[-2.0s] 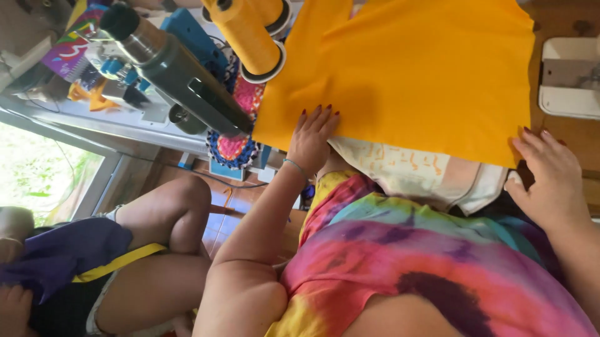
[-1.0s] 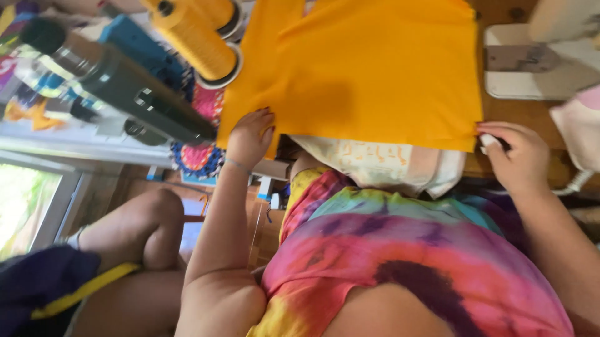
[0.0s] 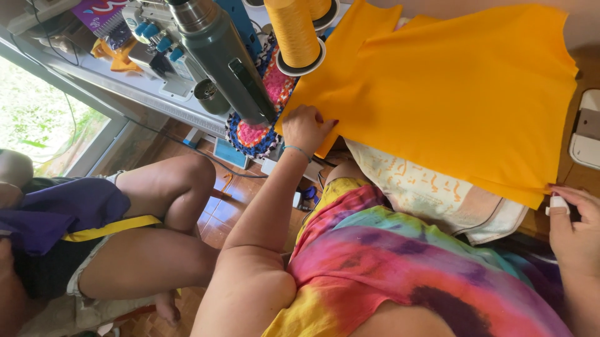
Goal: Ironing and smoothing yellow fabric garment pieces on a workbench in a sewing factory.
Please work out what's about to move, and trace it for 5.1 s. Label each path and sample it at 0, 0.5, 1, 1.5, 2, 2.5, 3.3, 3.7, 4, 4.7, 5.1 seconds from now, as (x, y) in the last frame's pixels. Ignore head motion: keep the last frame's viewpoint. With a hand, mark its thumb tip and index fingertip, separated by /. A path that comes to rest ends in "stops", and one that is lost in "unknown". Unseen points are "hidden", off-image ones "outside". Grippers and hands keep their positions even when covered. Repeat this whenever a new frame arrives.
yellow sleeveless top with neck label: (455, 103) (455, 102) (453, 102) (453, 104) (451, 101) (454, 108) (458, 130) (451, 173) (454, 164) (451, 147) (444, 146)
left hand: (336, 120)/(319, 125) (339, 117)/(322, 128) (325, 110)/(317, 118) (333, 119)/(319, 116) (325, 130)/(342, 113) (331, 112)/(339, 108) (322, 130)/(326, 129) (303, 202)/(314, 199) (316, 174)/(319, 173) (353, 78)/(355, 79) (368, 87)/(367, 74)
right hand: (561, 196)/(553, 191) (557, 197)/(551, 189) (555, 202)/(547, 195) (524, 217)/(527, 191) (540, 208)/(530, 190) (549, 216)/(557, 183) (594, 242)/(584, 225) outside/(594, 269) outside outside (545, 137)/(564, 113)

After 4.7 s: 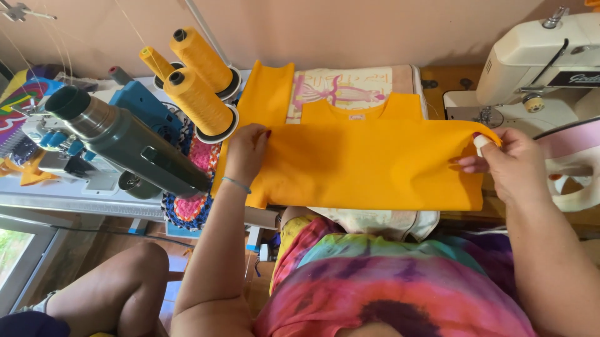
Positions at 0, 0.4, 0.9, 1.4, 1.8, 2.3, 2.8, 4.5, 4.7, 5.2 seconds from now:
yellow sleeveless top with neck label: (366, 164) (365, 162) (366, 164) (368, 162) (368, 162) (364, 131) (366, 132) (362, 150) (358, 136) (356, 155)
left hand: (264, 133)/(268, 133) (287, 133)/(283, 123) (331, 120)/(328, 107) (317, 134)/(310, 133) (304, 144)/(292, 133) (282, 96)/(288, 91) (357, 160)/(363, 134) (250, 106)/(241, 120) (257, 105)/(258, 111) (257, 149)/(268, 143)
right hand: (479, 140)/(482, 138) (426, 137)/(430, 116) (389, 123)/(395, 104) (430, 120)/(432, 119) (441, 136)/(448, 132) (442, 89)/(447, 84) (378, 163)/(362, 145) (482, 58)/(476, 53) (450, 66)/(449, 63) (474, 127)/(469, 119)

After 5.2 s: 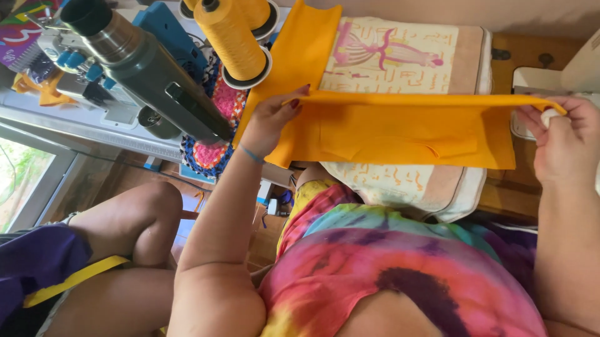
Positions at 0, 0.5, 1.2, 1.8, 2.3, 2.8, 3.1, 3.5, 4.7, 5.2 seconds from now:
yellow sleeveless top with neck label: (403, 126) (404, 138) (411, 139) (385, 165) (345, 102) (300, 87) (293, 81) (286, 90) (298, 81) (298, 81)
left hand: (295, 103)/(307, 98) (298, 155)/(307, 152) (359, 133)/(341, 114) (333, 157)/(349, 134) (282, 145)/(289, 124) (255, 113)/(251, 93) (242, 113)/(251, 108) (313, 167)/(315, 159) (424, 121)/(420, 92) (430, 113)/(415, 123)
right hand: (550, 114)/(548, 103) (514, 162)/(503, 160) (414, 205)/(393, 193) (462, 163)/(443, 149) (384, 63)/(388, 43) (318, 33)/(316, 10) (311, 33)/outside (321, 87)/(311, 63) (440, 176)/(447, 147) (459, 173)/(458, 164)

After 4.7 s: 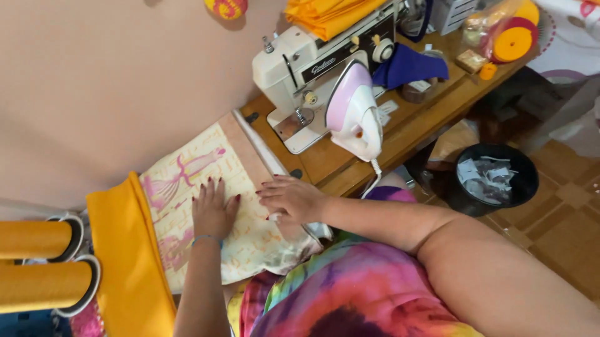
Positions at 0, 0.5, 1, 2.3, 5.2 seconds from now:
creased yellow sleeveless top: hidden outside outside (256, 20) (183, 251)
left hand: (238, 196)/(222, 180) (224, 197)/(225, 208) (225, 200)/(223, 206) (219, 201)/(220, 201) outside/(193, 319)
right hand: (274, 221)/(258, 202) (278, 211)/(272, 207) (284, 221)/(271, 216) outside unknown

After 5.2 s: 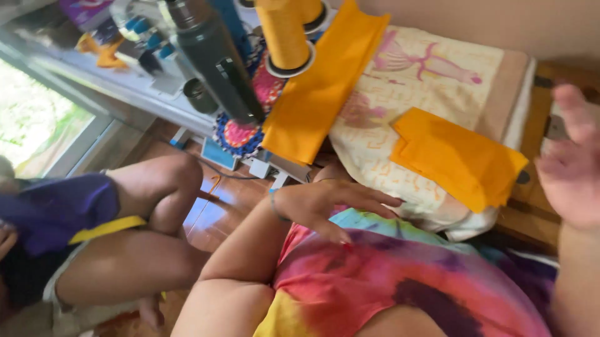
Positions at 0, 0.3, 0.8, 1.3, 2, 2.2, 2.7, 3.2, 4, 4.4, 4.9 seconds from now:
creased yellow sleeveless top: (457, 157) (456, 151) (466, 154) (484, 123) (476, 130) (467, 132) (471, 138) (483, 148) (537, 129) (493, 191) (457, 145)
left hand: (352, 240)/(390, 202) (387, 135)/(416, 109) (418, 137)/(444, 131) (449, 97)/(460, 76) (414, 132)/(424, 118) (415, 185)/(419, 182) (447, 189)/(432, 131) (437, 168)/(452, 160) outside outside/(310, 23) outside/(364, 19)

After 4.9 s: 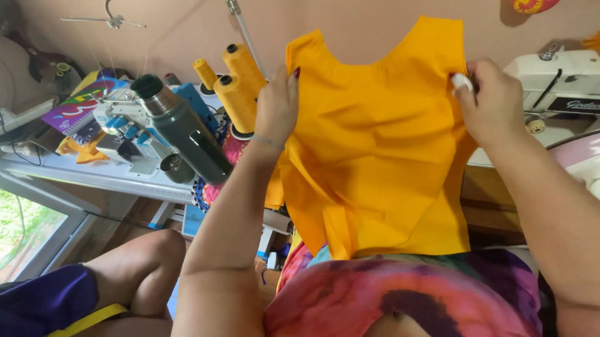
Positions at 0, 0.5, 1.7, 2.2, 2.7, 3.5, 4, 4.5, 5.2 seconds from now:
creased yellow sleeveless top: (377, 154) (389, 164) (358, 161) (365, 164) (367, 168) (365, 167) (367, 165) (375, 170) (375, 167)
left hand: (293, 73)/(293, 85) (320, 86)/(313, 88) (294, 122)/(297, 113) (307, 144)/(290, 144) (298, 154)/(291, 159) (287, 156)/(278, 161) (303, 144)/(293, 139) (374, 110)/(370, 108) (382, 103)/(385, 89)
right hand: (464, 80)/(468, 76) (460, 93)/(465, 84) (426, 142)/(421, 130) (429, 148)/(427, 142) (434, 194)/(428, 192) (450, 193)/(453, 195) (444, 172)/(449, 157) (404, 111)/(405, 106) (402, 105)/(404, 89)

